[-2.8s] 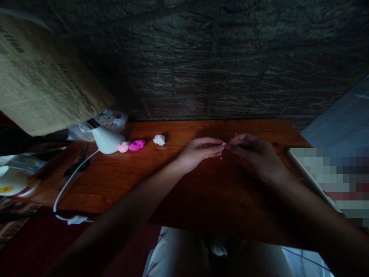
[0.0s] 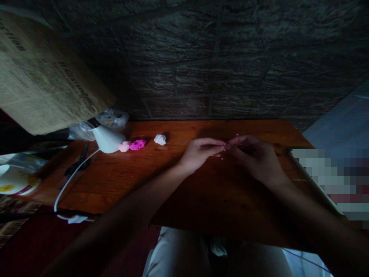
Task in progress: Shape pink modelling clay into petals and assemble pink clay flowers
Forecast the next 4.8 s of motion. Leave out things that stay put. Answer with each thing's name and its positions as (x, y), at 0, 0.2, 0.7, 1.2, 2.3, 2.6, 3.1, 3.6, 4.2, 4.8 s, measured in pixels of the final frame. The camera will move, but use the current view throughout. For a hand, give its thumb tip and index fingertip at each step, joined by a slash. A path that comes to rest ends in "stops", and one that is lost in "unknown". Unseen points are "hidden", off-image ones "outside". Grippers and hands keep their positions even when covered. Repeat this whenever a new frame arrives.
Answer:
left hand: (227, 150)/(225, 145) (227, 148)/(225, 144) (227, 147)/(225, 144) (228, 150)/(227, 146) (227, 146)/(227, 145) (227, 146)/(226, 145) (225, 145)/(222, 142) (226, 145)/(220, 138) stops

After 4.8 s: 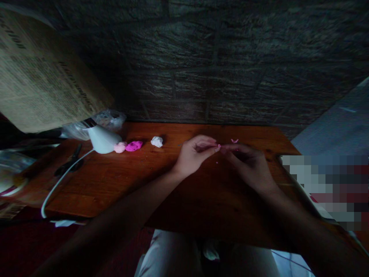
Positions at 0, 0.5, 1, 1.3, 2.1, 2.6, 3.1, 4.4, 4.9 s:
small pink clay strip: (219, 146) (217, 145) (210, 140) (212, 140) (215, 142) (218, 144) (219, 149) (216, 168) (216, 168)
tiny pink clay piece: (217, 162) (217, 162) (217, 162) (217, 161) (218, 160) (224, 149) (221, 150) hidden hidden
left hand: (220, 150)/(215, 144) (219, 148)/(216, 142) (212, 142)/(210, 134) (214, 144)/(209, 134) (214, 145)/(213, 139) (216, 148)/(215, 143) (219, 153)/(217, 143) (201, 148)/(200, 141) (212, 156)/(209, 155)
right hand: (223, 152)/(219, 150) (221, 153)/(217, 150) (222, 149)/(218, 146) (217, 160)/(213, 157) (218, 161)/(215, 162) (224, 148)/(219, 148) (221, 150)/(216, 148) (221, 151)/(218, 150) (218, 154)/(214, 153)

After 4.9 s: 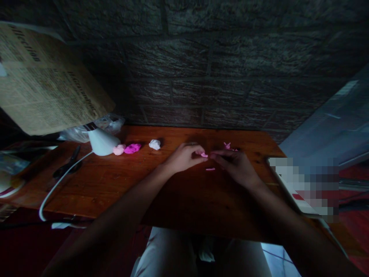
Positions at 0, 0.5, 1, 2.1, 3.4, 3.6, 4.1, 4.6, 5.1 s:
left hand: (207, 158)/(204, 157) (209, 160)/(208, 159) (212, 156)/(210, 154) (201, 157)/(203, 156) (216, 162)/(218, 155) (215, 157)/(216, 155) (206, 145)/(202, 144) (207, 144)/(204, 145) (210, 149)/(207, 149)
right hand: (212, 156)/(208, 155) (211, 161)/(206, 161) (214, 157)/(212, 158) (218, 154)/(214, 151) (214, 155)/(211, 162) (215, 151)/(212, 162) (217, 149)/(211, 158) (215, 151)/(210, 159) (214, 152)/(211, 160)

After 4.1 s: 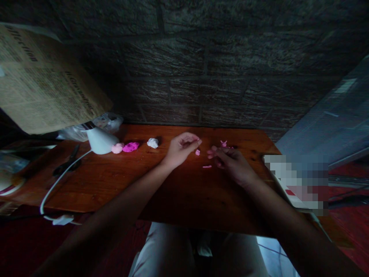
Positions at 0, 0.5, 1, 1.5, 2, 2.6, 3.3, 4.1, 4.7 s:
left hand: (202, 142)/(198, 141) (202, 141)/(200, 143) (205, 147)/(203, 147) (208, 151)/(206, 151) (208, 152)/(208, 154) (208, 153)/(208, 154) (206, 152)/(207, 155) (207, 151)/(210, 151) (209, 151)/(210, 154)
right hand: (212, 147)/(207, 156) (210, 149)/(206, 157) (209, 149)/(206, 157) (206, 153)/(206, 159) stops

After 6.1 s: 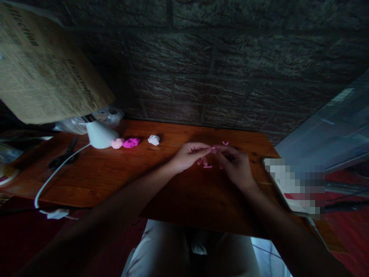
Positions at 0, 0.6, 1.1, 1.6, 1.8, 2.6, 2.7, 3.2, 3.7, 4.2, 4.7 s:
left hand: (214, 150)/(215, 151) (214, 152)/(215, 153) (213, 150)/(213, 153) (212, 150)/(211, 153) (212, 151)/(211, 154) (211, 150)/(210, 154) (210, 151)/(209, 154) (210, 150)/(207, 155) (214, 167)/(210, 163) (210, 168)/(212, 165) (211, 169)/(209, 168)
right hand: (213, 151)/(210, 149) (213, 153)/(211, 150) (213, 153)/(210, 151) (213, 151)/(210, 151) (212, 153)/(210, 150) (212, 150)/(209, 152) (211, 151)/(209, 152) (216, 148)/(215, 152) (220, 145)/(220, 148) (247, 135)/(247, 135) (238, 141)/(244, 135)

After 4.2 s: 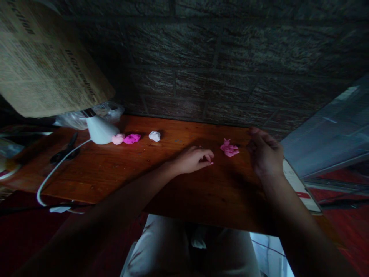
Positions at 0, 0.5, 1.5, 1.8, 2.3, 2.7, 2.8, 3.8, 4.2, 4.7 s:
small pink clay strip: (212, 162) (211, 163) (213, 144) (214, 146) stops
left hand: (212, 165)/(214, 161) (212, 166)/(210, 165) (214, 148)/(213, 144) (215, 151)/(214, 146) stops
right hand: (250, 131)/(250, 132) (240, 137)/(247, 132) (225, 143)/(224, 140) (220, 146)/(221, 139) (218, 147)/(221, 143) (217, 148)/(219, 146) (217, 148)/(218, 145) (216, 148)/(219, 141) stops

